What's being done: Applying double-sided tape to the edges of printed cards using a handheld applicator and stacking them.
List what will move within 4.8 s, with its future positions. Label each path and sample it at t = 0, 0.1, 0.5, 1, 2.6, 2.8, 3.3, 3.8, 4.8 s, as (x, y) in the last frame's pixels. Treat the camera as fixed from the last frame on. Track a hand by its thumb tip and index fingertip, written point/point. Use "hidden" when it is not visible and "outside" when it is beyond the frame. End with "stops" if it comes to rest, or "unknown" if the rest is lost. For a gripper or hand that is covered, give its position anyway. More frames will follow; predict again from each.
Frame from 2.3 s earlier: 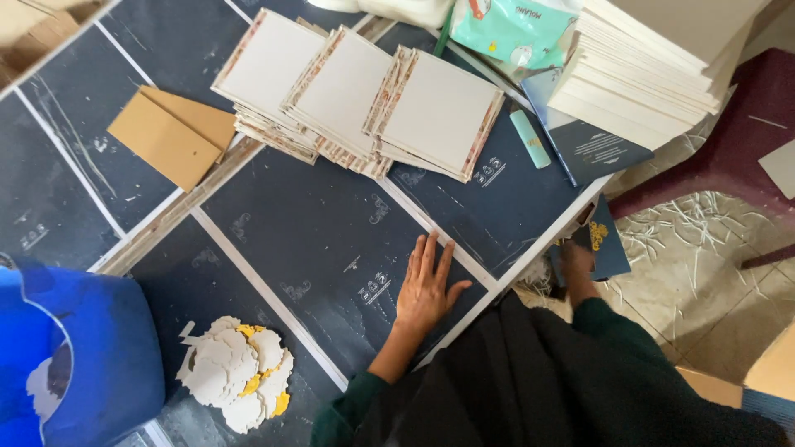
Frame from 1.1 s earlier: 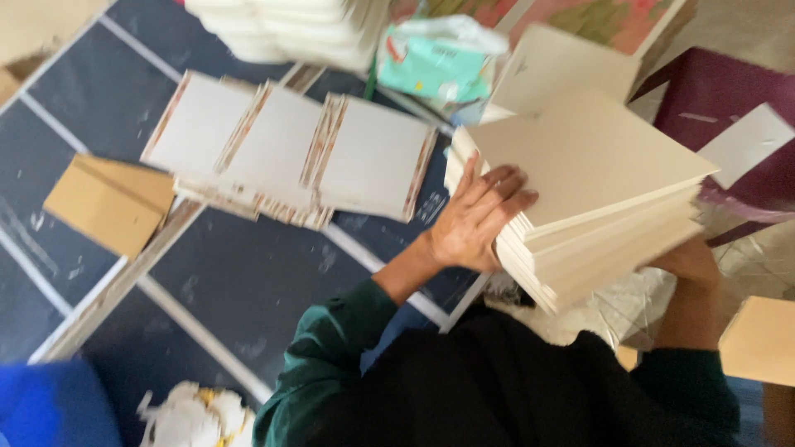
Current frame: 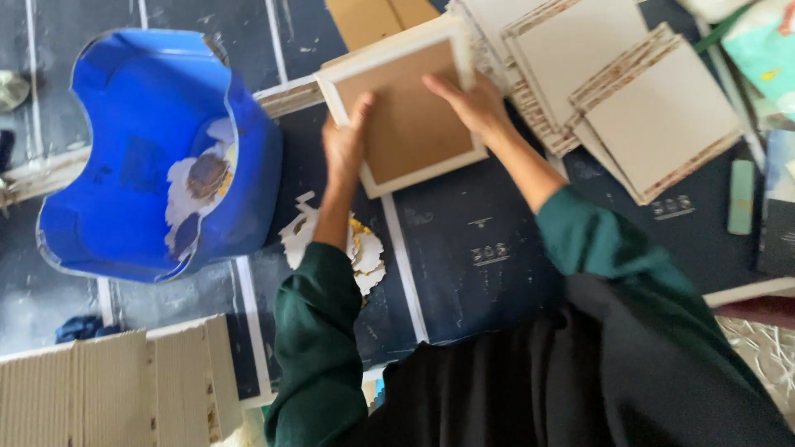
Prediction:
stack of white-edged brown boards: outside outside outside outside (640, 221) (500, 244) (452, 158) (398, 107) (398, 107)
left hand: (373, 100)/(363, 98) (371, 87)/(335, 94) (391, 74)/(337, 22) (746, 195)/outside (551, 269)/(536, 180) (457, 287)/(408, 187) (419, 231)/(351, 145) (312, 185)/(299, 170) (355, 248)/(331, 219)
right hand: (429, 81)/(444, 75) (421, 77)/(451, 69) outside outside (636, 275)/(735, 182) (514, 275)/(552, 187) (475, 207)/(490, 140) (514, 119)/(546, 49) (628, 152)/(621, 145)

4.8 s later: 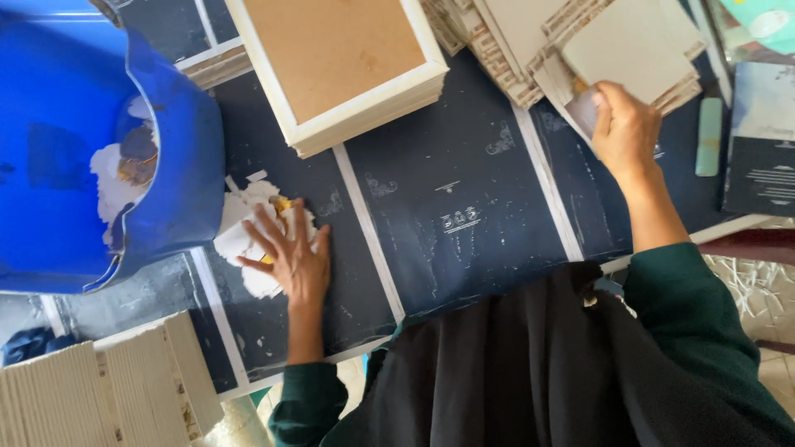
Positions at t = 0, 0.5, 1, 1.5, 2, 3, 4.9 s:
folded floral card with photo inside: (625, 56) (646, 66) (651, 68) (722, 158) hidden hidden hidden
folded floral card: hidden hidden (536, 72) (597, 78) (492, 263) (450, 246) (416, 219)
mint green utility knife: (708, 137) (708, 137) (708, 137) (708, 124) (708, 112) outside hidden
left hand: (324, 225)/(294, 196) (334, 210)/(317, 221) (554, 179)/(535, 109) (558, 152)/(546, 131) (451, 251)/(452, 224) (419, 256)/(417, 264) (366, 268)/(369, 262)
right hand: (603, 95)/(596, 88) (669, 118)/(670, 106) (668, 136)/(697, 112) (704, 232)/(697, 229) (695, 147)/(724, 116) outside unknown

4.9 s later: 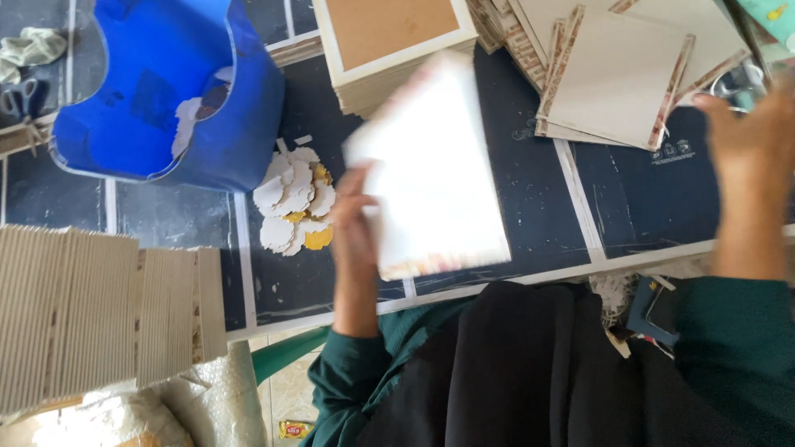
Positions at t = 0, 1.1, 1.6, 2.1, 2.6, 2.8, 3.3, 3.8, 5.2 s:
folded floral card: (429, 174) (665, 91) (530, 178) (476, 209) (483, 207) (482, 205) (482, 204) (485, 212) (500, 215)
white-edged brown board: hidden (402, 33) (469, 245) hidden hidden hidden hidden hidden hidden
mint green utility knife: hidden (745, 171) (637, 192) (554, 198) (553, 197) (553, 197) (551, 199) (533, 197) (623, 160)
left hand: (375, 206)/(378, 198) (387, 104)/(394, 97) (447, 234)/(429, 199) (424, 208)/(415, 194) (430, 208)/(415, 187) (430, 208)/(417, 187) (433, 206)/(417, 184) (426, 215)/(413, 191) (427, 158)/(435, 149)

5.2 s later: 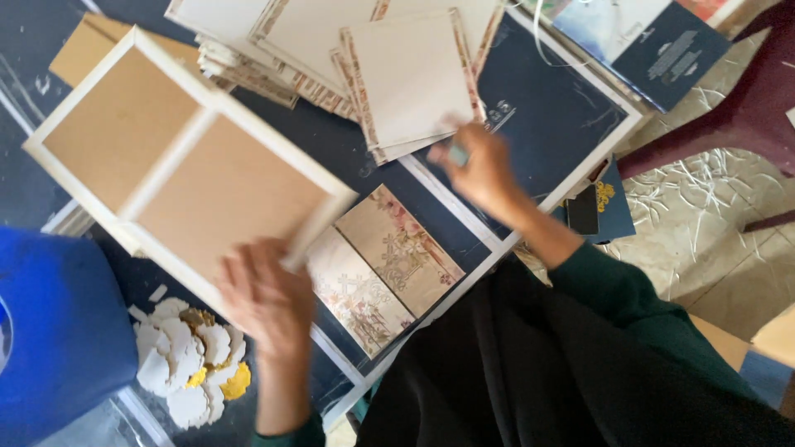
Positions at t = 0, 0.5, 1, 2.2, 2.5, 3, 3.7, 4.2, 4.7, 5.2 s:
folded floral card: (412, 81) (420, 67) (390, 142) (241, 290) (215, 212) (386, 236) (372, 245) (396, 260) (421, 288) (418, 279)
folded floral card: hidden hidden hidden (349, 167) (375, 136) (395, 124) stops
white-edged brown board: (234, 209) (387, 251) (309, 260) stops
mint green utility knife: (457, 153) (490, 42) (475, 114) (435, 142) (446, 132) (338, 224) (364, 220) (373, 213) (352, 226) (360, 242)
white tape backing strip: hidden hidden hidden hidden hidden hidden (300, 235) (328, 223) hidden hidden
left hand: (279, 257)/(279, 248) (433, 301)/(404, 285) (359, 214)/(302, 177) (243, 248)/(254, 247) (181, 293)/(167, 290) (353, 270)/(308, 242) (312, 276)/(247, 251) (336, 279)/(265, 248) (369, 287)/(314, 247) (361, 282)/(295, 238)
right hand: (428, 158)/(438, 128) (468, 59)/(481, 54) (442, 138)/(455, 140) (409, 159)/(406, 146) (423, 144)/(423, 119) (354, 234)/(315, 203) (361, 234)/(322, 181) (360, 251)/(340, 189) (362, 236)/(356, 219) (373, 255)/(332, 211)

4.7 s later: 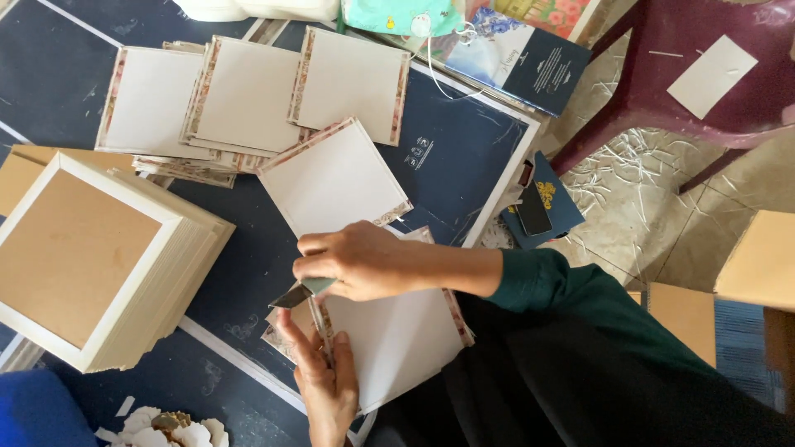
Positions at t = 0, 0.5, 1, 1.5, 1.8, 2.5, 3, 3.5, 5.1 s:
folded floral card: (391, 329) (378, 324) (347, 328) (331, 337) (339, 377) (333, 349) (350, 335) (319, 334) (158, 372)
mint green utility knife: (308, 288) (312, 303) (302, 308) (312, 334) (319, 349) (333, 386) (336, 361) (335, 387) hidden
white tape backing strip: hidden hidden hidden (270, 347) (283, 377) hidden hidden hidden (365, 236)
left hand: (340, 342)/(276, 318) (329, 339)/(255, 314) (307, 353)/(225, 338) (265, 376)/(219, 355) (291, 375)/(254, 338) (275, 366)/(296, 381) (317, 358)/(327, 378) (289, 370)/(301, 385) outside
right hand: (320, 295)/(309, 281) (329, 311)/(279, 282) (313, 314)/(264, 295) (333, 310)/(293, 304) (329, 341)/(281, 327) (336, 393)/(272, 370) (339, 381)/(296, 394) (338, 376)/(284, 392) unknown

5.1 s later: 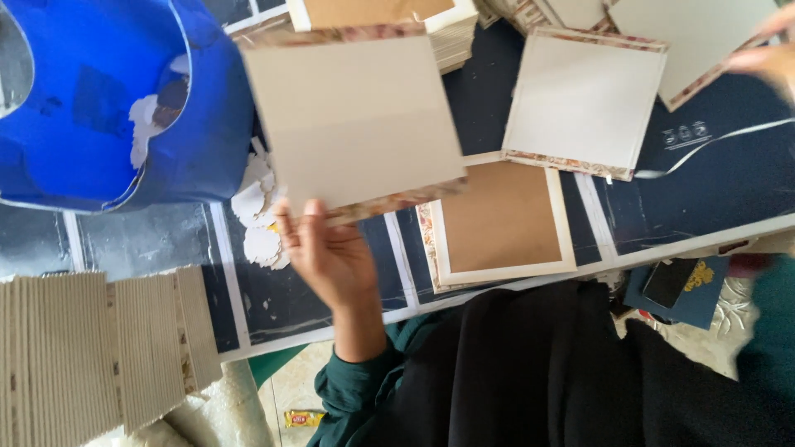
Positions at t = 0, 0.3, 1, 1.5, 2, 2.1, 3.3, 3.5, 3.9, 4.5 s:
folded floral card: (354, 124) (465, 99) (444, 155) (330, 132) (576, 172) (547, 159) (536, 216) (534, 225) (557, 195) (461, 177)
folded floral card: (584, 103) (584, 103) (584, 103) (580, 67) (594, 64) stops
mint green utility knife: hidden hidden (601, 148) (593, 153) (517, 235) (560, 210) (605, 307) (602, 309) (672, 248) (574, 203)
left hand: (311, 211)/(286, 204) (437, 216)/(402, 179) (413, 220)/(393, 198) (299, 213)/(290, 211) (484, 207)/(494, 186) (483, 223)/(454, 155) (540, 308)/(527, 263) (537, 304)/(544, 279) (480, 280)/(438, 262) (417, 207)/(401, 198)

